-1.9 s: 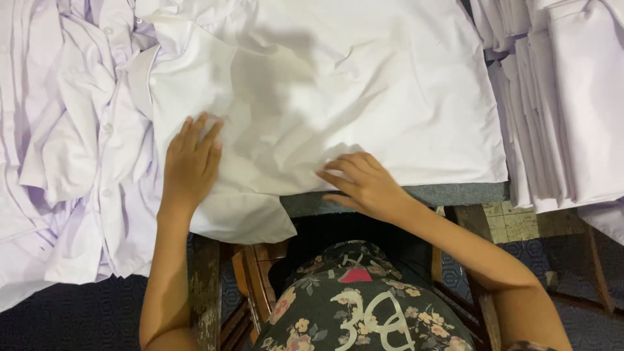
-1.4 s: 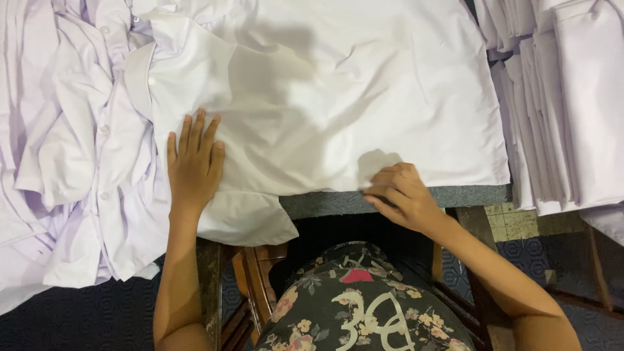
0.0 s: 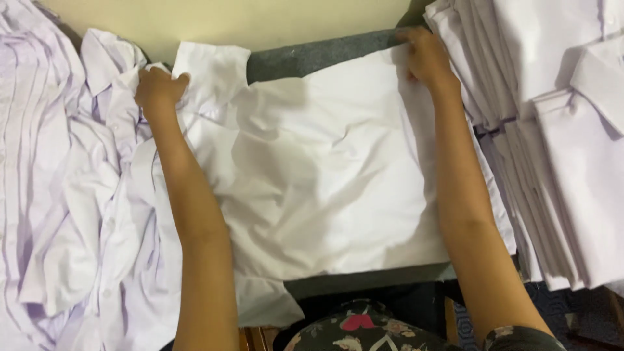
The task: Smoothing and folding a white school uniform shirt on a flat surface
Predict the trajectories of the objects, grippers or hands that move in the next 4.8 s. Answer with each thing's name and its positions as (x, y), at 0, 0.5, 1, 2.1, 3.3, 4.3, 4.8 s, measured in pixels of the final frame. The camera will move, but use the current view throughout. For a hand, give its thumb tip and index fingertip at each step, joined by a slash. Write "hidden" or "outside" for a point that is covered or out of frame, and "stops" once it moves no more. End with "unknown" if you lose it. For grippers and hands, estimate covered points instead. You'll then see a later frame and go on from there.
white short-sleeved uniform shirt: (327, 174) (323, 167) (324, 163) (325, 163) (319, 161) stops
left hand: (187, 73)/(169, 79) (157, 30)/(154, 33) (170, 42)/(172, 46) (263, 97)/(261, 73) stops
right hand: (421, 50)/(395, 36) (406, 40)/(408, 35) (414, 46)/(414, 38) (290, 129)/(279, 108) (432, 68)/(426, 42) (335, 223)/(323, 192) (427, 205)/(431, 175)

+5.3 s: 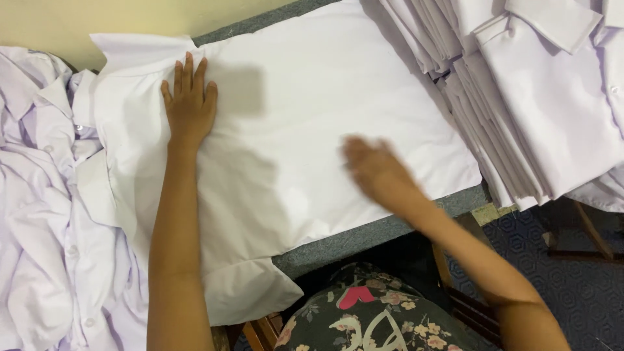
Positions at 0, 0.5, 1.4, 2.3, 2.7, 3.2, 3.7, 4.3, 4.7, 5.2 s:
right hand: (357, 165)/(351, 152) (349, 159)/(340, 134) (228, 265)/(211, 231) (421, 129)/(431, 104) (305, 228)/(286, 208) (378, 204)/(372, 176) (408, 182)/(401, 175) (407, 135)/(407, 112) (388, 165)/(388, 139) (430, 152)/(444, 123)

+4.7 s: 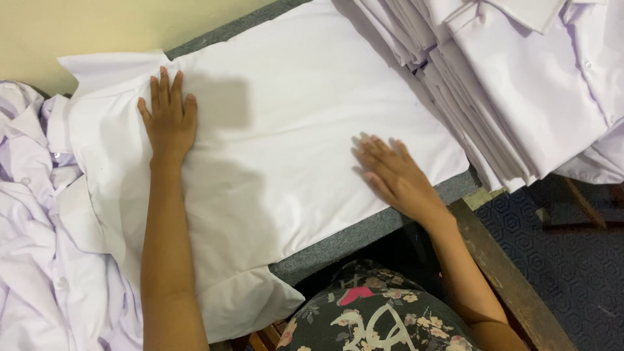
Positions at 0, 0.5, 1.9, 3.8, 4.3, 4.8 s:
left hand: (191, 99)/(179, 76) (190, 98)/(179, 76) (190, 98)/(179, 76) (231, 98)/(217, 69) (267, 113)/(249, 84) (267, 113)/(249, 84)
right hand: (374, 162)/(371, 136) (415, 145)/(426, 115) (351, 127)/(347, 102) (297, 48)/(272, 35) (333, 37)/(327, 17) (291, 201)/(273, 172)

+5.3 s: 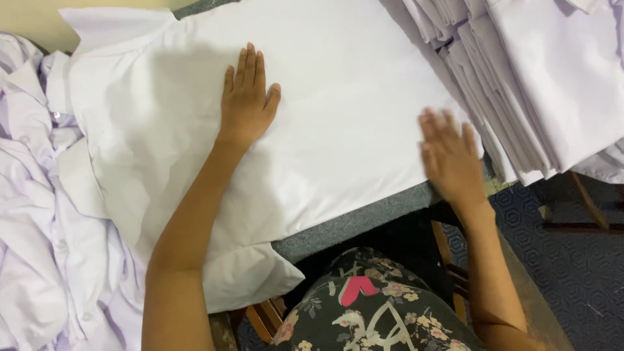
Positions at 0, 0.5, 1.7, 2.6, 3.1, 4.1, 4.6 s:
white short-sleeved uniform shirt: (268, 119) (270, 116) (285, 116) (273, 136) (269, 137) (273, 134) (276, 127)
left hand: (274, 86)/(259, 53) (355, 205)/(348, 169) (328, 198)/(341, 187) (169, 238)/(168, 215) (169, 232)/(151, 213) (174, 229)/(155, 211) (154, 123)/(129, 102)
right hand: (421, 143)/(421, 114) (366, 210)/(354, 191) (484, 165)/(446, 160) (282, 213)/(263, 207) (284, 259)/(266, 242) (297, 238)/(278, 219) (211, 176)/(187, 161)

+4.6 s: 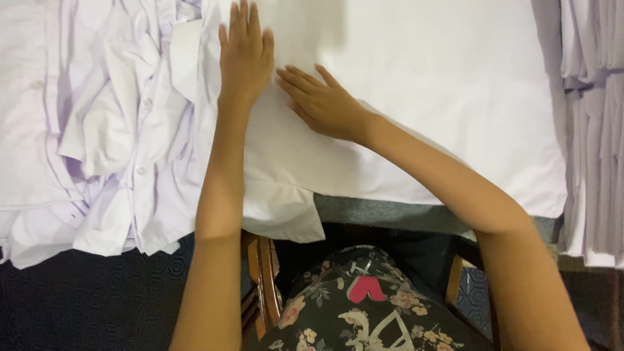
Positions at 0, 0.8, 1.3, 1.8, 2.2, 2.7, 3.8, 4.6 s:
white short-sleeved uniform shirt: (369, 90) (370, 90) (376, 84) (373, 77) (372, 80) (374, 81) (375, 78) (391, 83)
left hand: (265, 35)/(254, 5) (263, 49)/(263, 7) (270, 39)/(254, 10) (271, 38)/(255, 7) (270, 41)/(259, 11) (256, 85)/(247, 54) (278, 48)/(270, 18) (241, 84)/(260, 52)
right hand: (291, 105)/(279, 81) (277, 11)/outside outside (365, 134)/(356, 102) (504, 160)/(512, 128) (515, 168)/(521, 138) (517, 167)/(522, 137) (501, 202)/(512, 154)

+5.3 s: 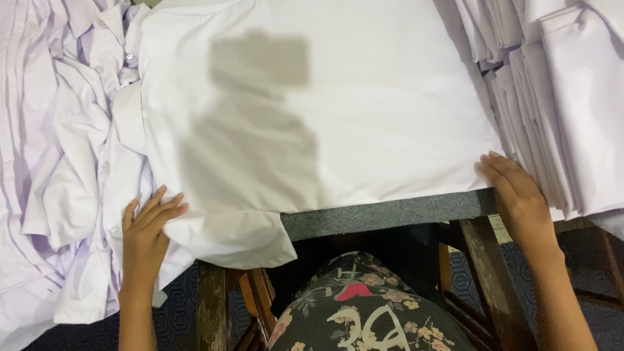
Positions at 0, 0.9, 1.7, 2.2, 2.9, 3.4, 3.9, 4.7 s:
left hand: (165, 230)/(184, 206) (147, 145)/(146, 162) (160, 184)/(183, 152) (211, 118)/(176, 105) (303, 165)/(305, 133) (341, 167)/(352, 136) (380, 180)/(384, 134) (215, 172)/(209, 141)
right hand: (499, 187)/(480, 164) (481, 113)/(492, 111) (462, 141)/(462, 125) (366, 173)/(353, 161) (401, 153)/(397, 123) (379, 175)/(374, 150) (461, 164)/(474, 133) (384, 162)/(380, 131)

